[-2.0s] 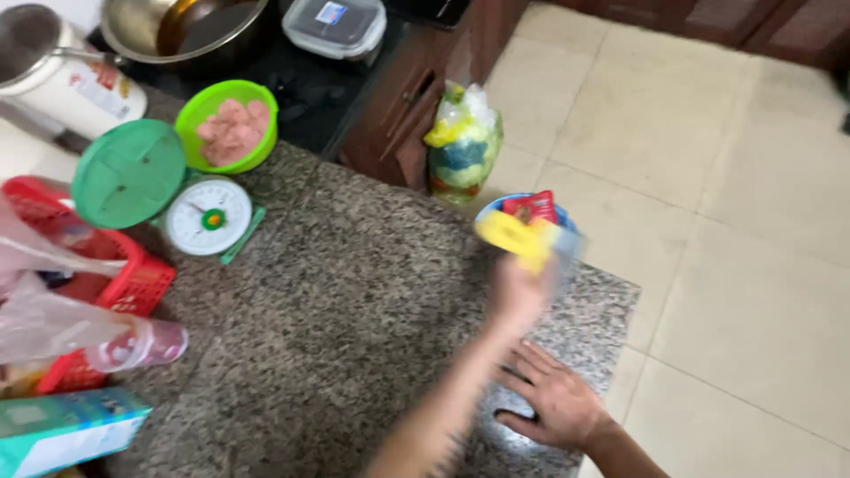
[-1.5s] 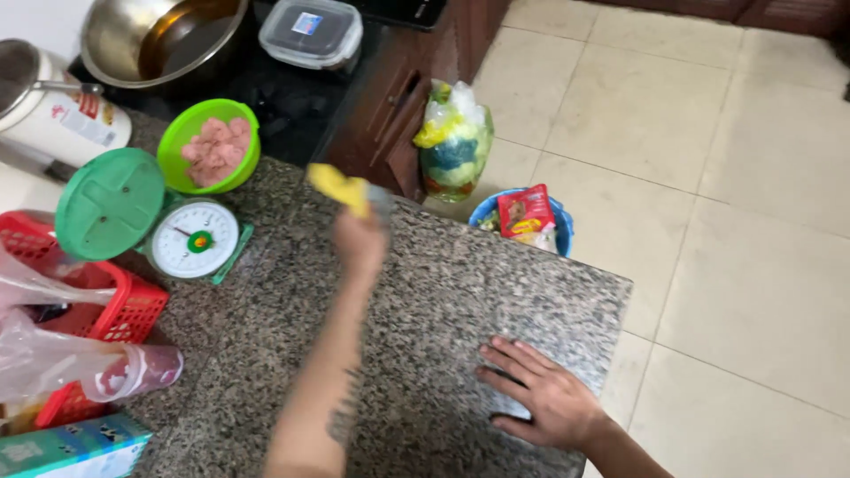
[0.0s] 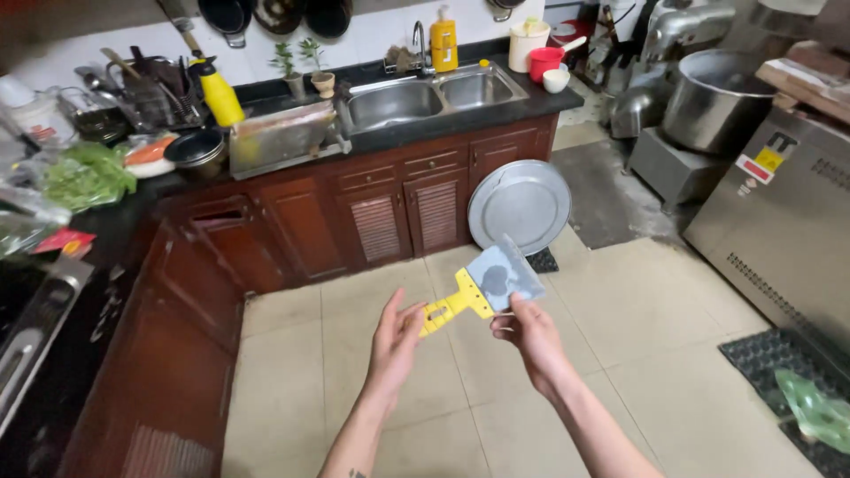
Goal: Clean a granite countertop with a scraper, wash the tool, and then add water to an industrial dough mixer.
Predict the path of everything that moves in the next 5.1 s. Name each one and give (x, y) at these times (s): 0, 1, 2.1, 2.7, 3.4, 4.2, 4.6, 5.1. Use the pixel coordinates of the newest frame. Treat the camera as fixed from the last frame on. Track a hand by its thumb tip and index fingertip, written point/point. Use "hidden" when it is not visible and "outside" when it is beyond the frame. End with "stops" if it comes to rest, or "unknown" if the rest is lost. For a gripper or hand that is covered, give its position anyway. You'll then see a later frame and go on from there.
yellow-handled metal scraper: (478, 291) (384, 134) (404, 100) (410, 92) (406, 104) (403, 98) stops
chrome faucet handle: (428, 72) (428, 72) (421, 97) (418, 89) (416, 48) stops
left hand: (418, 319)/(403, 292) (382, 152)/(372, 136) (405, 107)/(397, 100) (411, 98)/(403, 94) (410, 108)/(401, 104) (408, 106)/(396, 94) stops
right hand: (519, 297)/(501, 308) (428, 114)/(421, 122) (426, 104)/(426, 108) (422, 104)/(421, 105) (404, 99)/(400, 98) (402, 93)/(396, 90) (403, 100)/(396, 96) (405, 103)/(401, 96)

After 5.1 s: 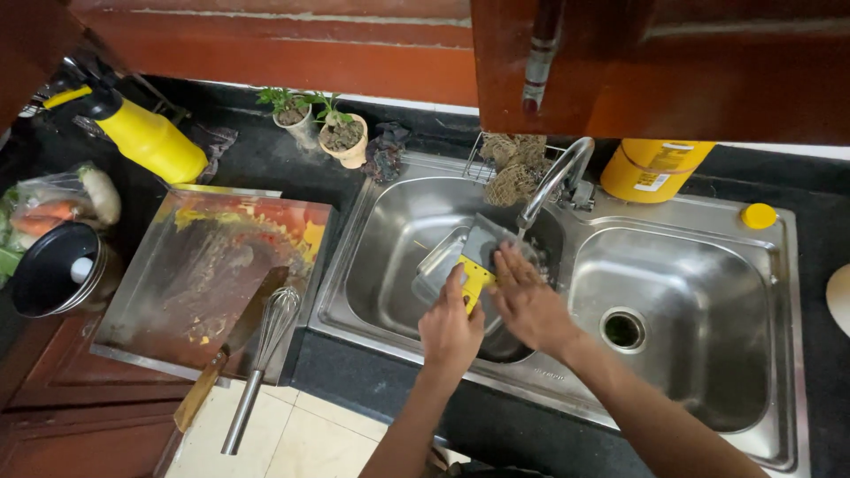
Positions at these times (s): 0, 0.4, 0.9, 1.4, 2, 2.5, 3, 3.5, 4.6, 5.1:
yellow-handled metal scraper: (478, 270) (484, 276) (493, 281) (495, 279) (484, 267) (486, 274) (509, 289) (429, 286) (313, 387) outside
chrome faucet handle: (580, 197) (580, 197) (580, 197) (580, 197) (580, 197) (580, 197) (575, 191) (576, 186) (596, 209) hidden
left hand: (476, 309)/(459, 269) (476, 308)/(463, 282) (491, 307)/(492, 300) (486, 305)/(486, 292) (476, 295)/(476, 281) (475, 296)/(478, 284) (488, 313)/(499, 292) (424, 322)/(425, 292) (331, 399)/(323, 370) outside
right hand: (488, 290)/(494, 251) (521, 267)/(539, 243) (503, 274)/(503, 242) (506, 272)/(494, 242) (486, 283)/(492, 245) (509, 281)/(513, 243) (584, 205)/(595, 193) (580, 195)/(577, 195) (526, 327)/(505, 292) outside

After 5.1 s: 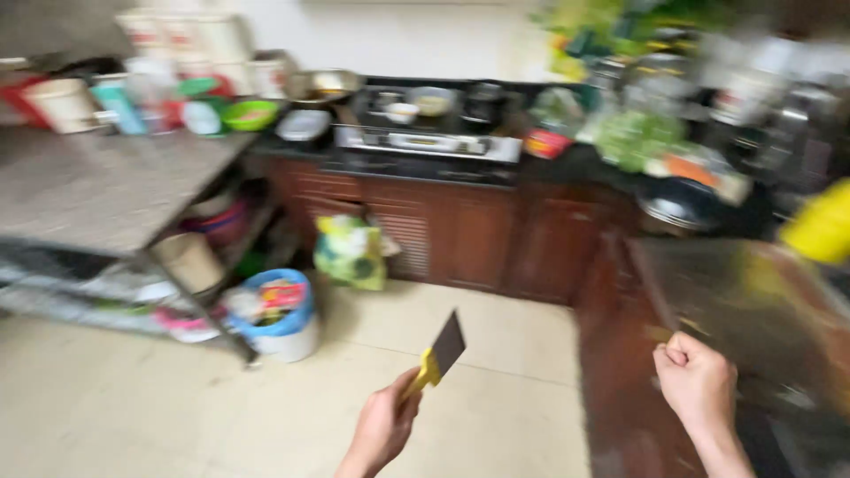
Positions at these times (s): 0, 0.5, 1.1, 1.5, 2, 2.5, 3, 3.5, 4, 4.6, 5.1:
yellow-handled metal scraper: (436, 360) outside outside outside outside outside outside outside outside hidden hidden
left hand: (416, 396)/(417, 370) outside outside outside outside outside outside outside outside outside outside
right hand: (666, 351)/(677, 370) (402, 301)/(408, 295) (34, 275)/(35, 265) outside outside outside outside outside outside outside outside

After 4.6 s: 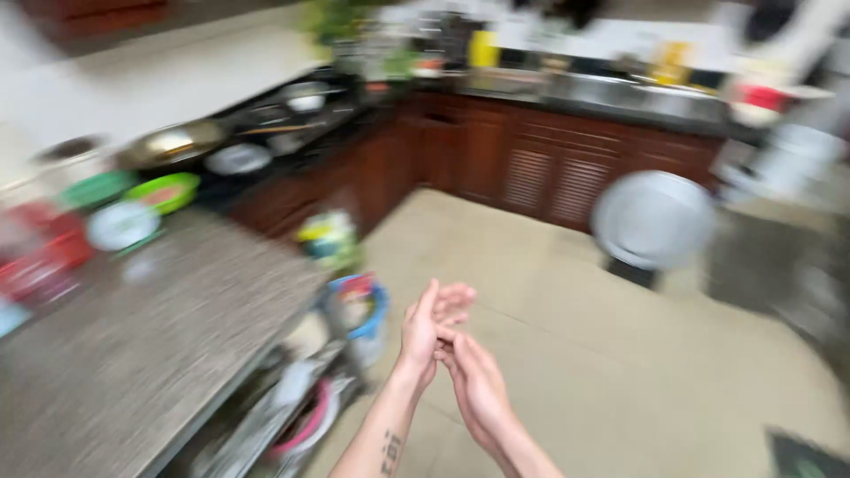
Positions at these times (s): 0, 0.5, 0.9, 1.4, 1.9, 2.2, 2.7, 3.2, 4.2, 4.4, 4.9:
left hand: (433, 287)/(460, 290) (611, 192)/(632, 215) (700, 101)/(708, 115) (681, 85)/(679, 95) (754, 125)/(756, 133) (823, 109)/(823, 116) outside outside outside outside outside
right hand: (451, 343)/(432, 331) (620, 194)/(605, 210) (756, 158)/(774, 159) (830, 170)/(820, 176) outside outside outside outside outside outside outside

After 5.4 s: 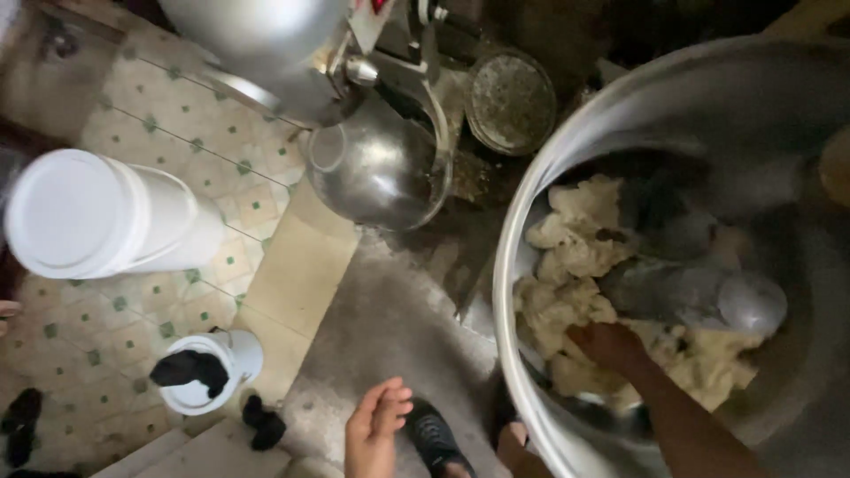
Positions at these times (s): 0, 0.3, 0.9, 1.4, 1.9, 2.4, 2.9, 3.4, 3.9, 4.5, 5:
left hand: (389, 398)/(395, 382) (383, 397)/(394, 388) (399, 416)/(412, 397) outside/(739, 472) unknown
right hand: (567, 328)/(585, 344) (565, 316)/(572, 323) (648, 374)/(655, 386) outside unknown

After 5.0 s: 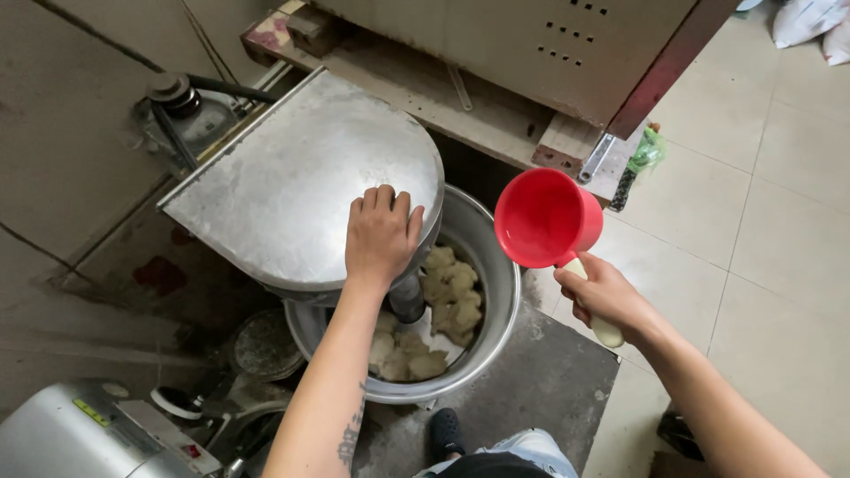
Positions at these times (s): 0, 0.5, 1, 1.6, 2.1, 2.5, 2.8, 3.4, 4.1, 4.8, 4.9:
red plastic ladle with white handle: (549, 223) (545, 223) (539, 221) (532, 223) (533, 224) (534, 225) (537, 227) (539, 227) (692, 315) outside outside
left hand: (424, 207)/(404, 207) (427, 207)/(407, 204) (426, 206)/(409, 204) (424, 204)/(408, 204) (422, 203)/(407, 201) (423, 202)/(408, 201) (422, 203)/(407, 201) (421, 202)/(406, 202) (452, 232)/(446, 213) (744, 428)/(770, 419) outside
right hand: (554, 273)/(564, 280) (553, 272)/(564, 281) (548, 271)/(558, 279) (544, 274)/(555, 281) (543, 276)/(557, 285) (543, 277)/(558, 287) (547, 278)/(560, 285) (549, 277)/(564, 288) (666, 376)/(662, 390) outside outside

